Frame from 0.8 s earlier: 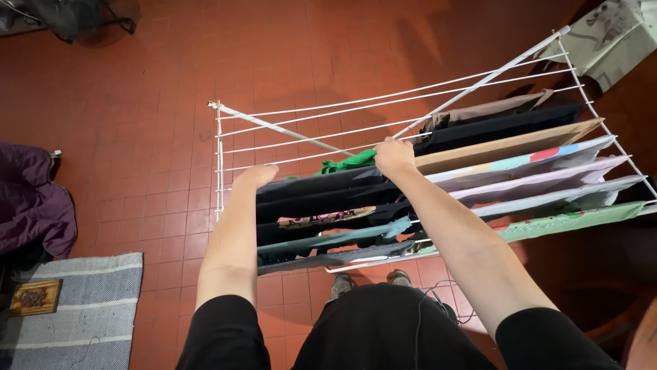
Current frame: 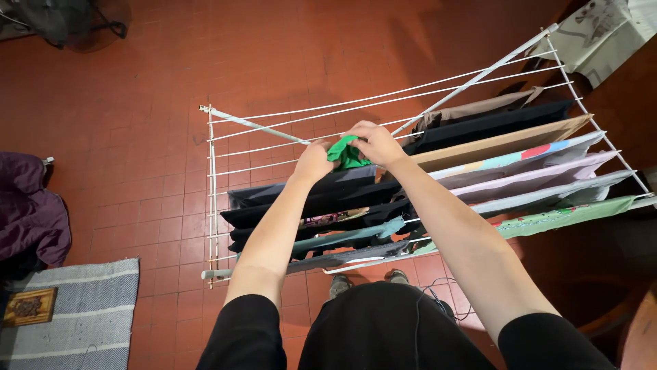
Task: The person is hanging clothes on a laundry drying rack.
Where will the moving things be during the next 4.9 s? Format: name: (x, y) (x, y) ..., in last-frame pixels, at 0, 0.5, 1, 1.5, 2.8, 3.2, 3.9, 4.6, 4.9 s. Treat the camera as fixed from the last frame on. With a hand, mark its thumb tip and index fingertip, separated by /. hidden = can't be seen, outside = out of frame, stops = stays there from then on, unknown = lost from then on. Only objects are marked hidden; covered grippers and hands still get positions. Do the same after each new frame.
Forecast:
green T-shirt: (347, 153) (333, 151) (333, 146) (333, 137) (328, 132) (336, 128) (328, 142) (336, 159) (338, 159)
left hand: (338, 165)/(333, 151) (311, 144)/(308, 137) (281, 156)/(282, 148) (258, 133)/(253, 136) (217, 114)/(232, 114) (274, 134)/(262, 105) (281, 152)/(269, 153) (283, 149)/(271, 156) (279, 155)/(270, 150)
right hand: (350, 142)/(342, 137) (360, 154)/(360, 144) (376, 119)/(374, 117) (413, 97)/(405, 95) (426, 87)/(426, 75) (401, 100)/(402, 89) (370, 139)/(384, 134) (389, 128)/(397, 124) (400, 134)/(402, 126)

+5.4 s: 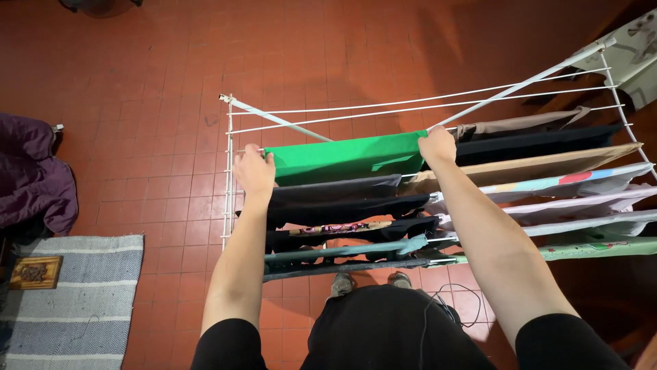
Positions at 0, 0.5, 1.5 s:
green T-shirt: (346, 157) (339, 153) (332, 154)
left hand: (270, 156)/(259, 150) (243, 142)/(241, 141) (298, 170)/(291, 159)
right hand: (423, 138)/(429, 137) (424, 130)/(427, 130) (392, 157)/(399, 144)

